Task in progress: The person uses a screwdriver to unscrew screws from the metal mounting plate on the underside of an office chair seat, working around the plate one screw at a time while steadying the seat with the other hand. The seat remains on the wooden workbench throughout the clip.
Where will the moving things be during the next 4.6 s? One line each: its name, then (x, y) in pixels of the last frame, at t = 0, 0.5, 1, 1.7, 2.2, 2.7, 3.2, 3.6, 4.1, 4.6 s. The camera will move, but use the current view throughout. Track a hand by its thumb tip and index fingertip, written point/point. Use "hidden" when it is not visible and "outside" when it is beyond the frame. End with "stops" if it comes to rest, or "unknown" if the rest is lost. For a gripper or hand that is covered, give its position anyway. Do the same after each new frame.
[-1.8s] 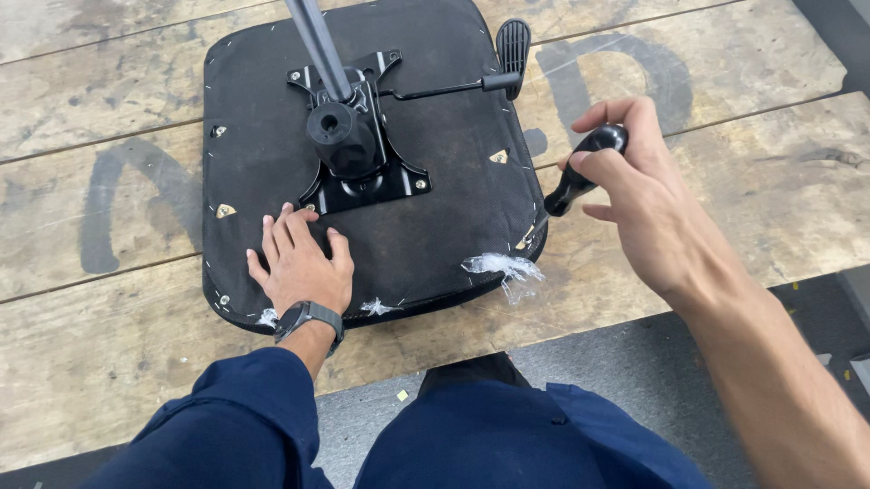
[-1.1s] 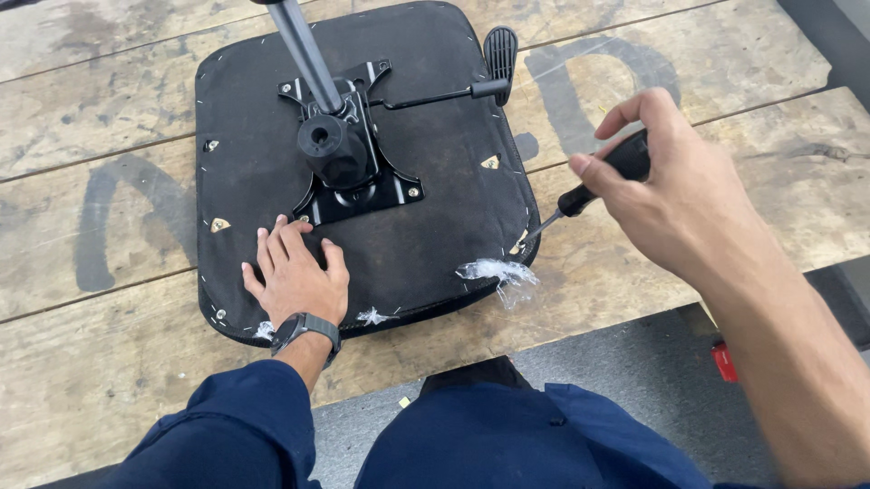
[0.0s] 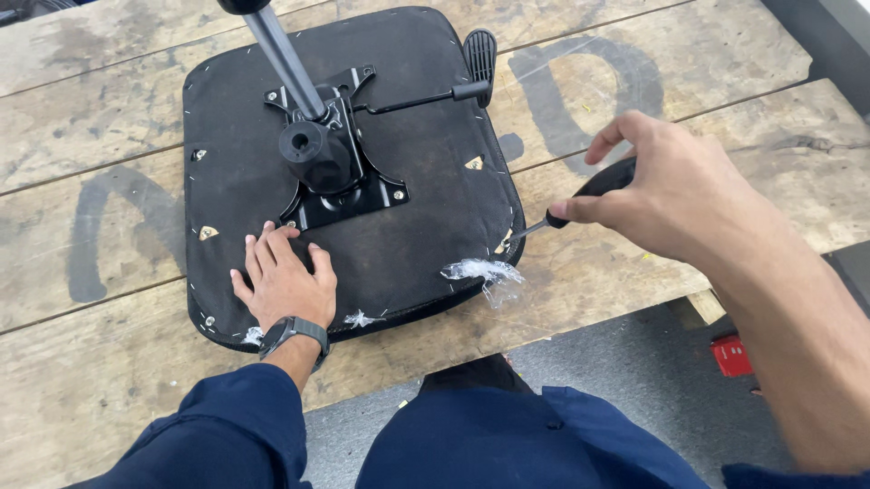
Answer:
left hand: (312, 250)/(292, 234) (314, 249)/(292, 229) (349, 237)/(330, 241) (353, 233)/(343, 257) (353, 233)/(348, 261) (337, 222)/(293, 245) (267, 190)/(362, 183) (326, 195)/(349, 189) (392, 239)/(368, 262) (401, 244)/(369, 265)
right hand: (561, 214)/(606, 167) (594, 226)/(594, 193) (603, 222)/(589, 199) (591, 212)/(579, 188) (594, 201)/(581, 192) (591, 200)/(577, 190) (591, 197)/(577, 190) (587, 196)/(574, 190) (581, 205)/(579, 184) (597, 194)/(582, 147)

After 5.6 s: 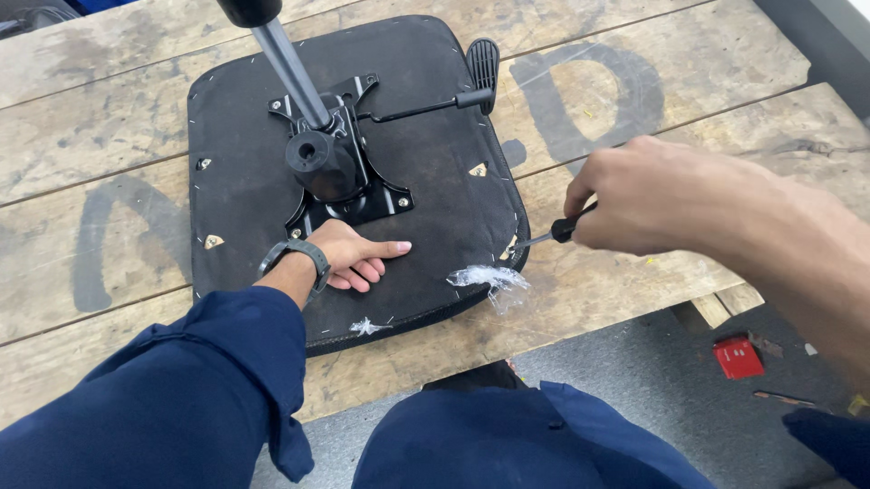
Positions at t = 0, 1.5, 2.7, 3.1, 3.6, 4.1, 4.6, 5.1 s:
black-handled screwdriver: (574, 225) (595, 233) (558, 214) (572, 209) (570, 211) (552, 199) (550, 190) (566, 197)
left hand: (407, 250)/(375, 272) (417, 238)/(386, 265) (419, 238)/(387, 263) (415, 238)/(384, 266) (413, 233)/(379, 265) stops
right hand: (602, 229)/(585, 218) (582, 218)/(604, 251) (585, 216)/(564, 210) (557, 219)/(583, 215) (560, 229)/(579, 213) (608, 191)/(573, 200) (540, 192)/(575, 158) (559, 185)/(610, 187)

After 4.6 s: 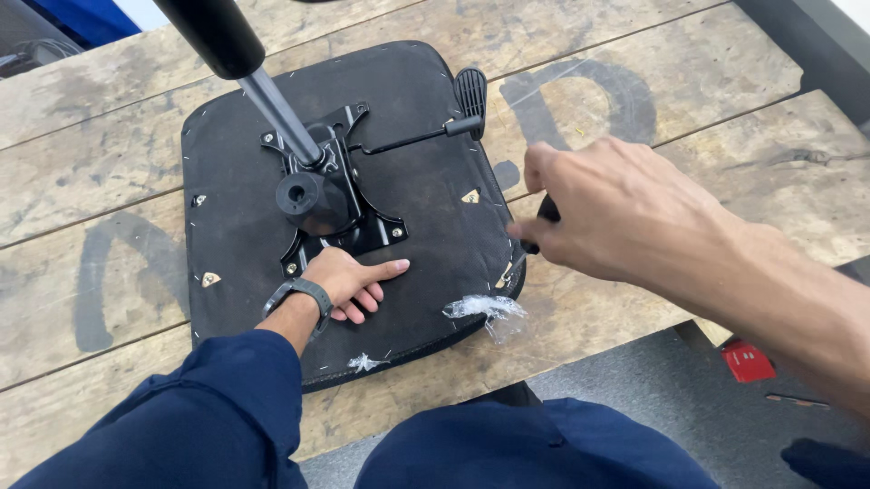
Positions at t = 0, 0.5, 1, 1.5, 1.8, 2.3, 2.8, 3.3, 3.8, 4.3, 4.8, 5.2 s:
black-handled screwdriver: (538, 234) (554, 242) (555, 244) (560, 243) (570, 245) (559, 254) (555, 266) (557, 265) (544, 267) (562, 260) (559, 255) (556, 255)
right hand: (527, 237)/(563, 198) (545, 232)/(599, 231) (609, 249)/(585, 213) (574, 244)/(611, 215) (595, 252)/(628, 225) (580, 257)/(538, 222) (566, 284)/(577, 231) (554, 235)/(610, 282) (575, 281)/(572, 226) (562, 258)/(603, 223) (569, 253)/(601, 214) (541, 275)/(579, 249)

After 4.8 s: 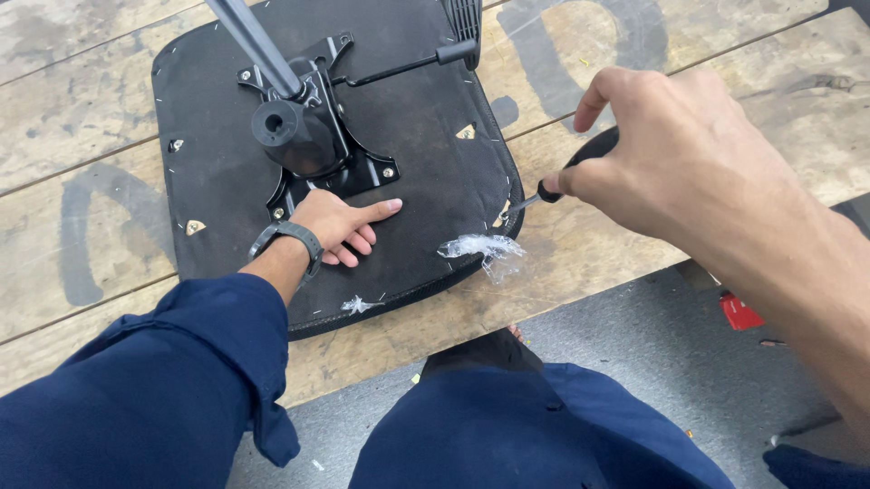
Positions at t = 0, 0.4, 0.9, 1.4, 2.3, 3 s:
black-handled screwdriver: (560, 182) (556, 183) (540, 156) (557, 163) (557, 174) (545, 174)
left hand: (397, 207)/(364, 243) (396, 207)/(364, 245) (395, 208)/(362, 248) (406, 217)/(373, 256) (407, 228)/(376, 255) (408, 228)/(375, 256)
right hand: (570, 178)/(607, 134) (541, 205)/(581, 177) (565, 174)/(545, 130) (547, 143)/(586, 137) (565, 198)/(576, 129) (553, 182)/(563, 144)

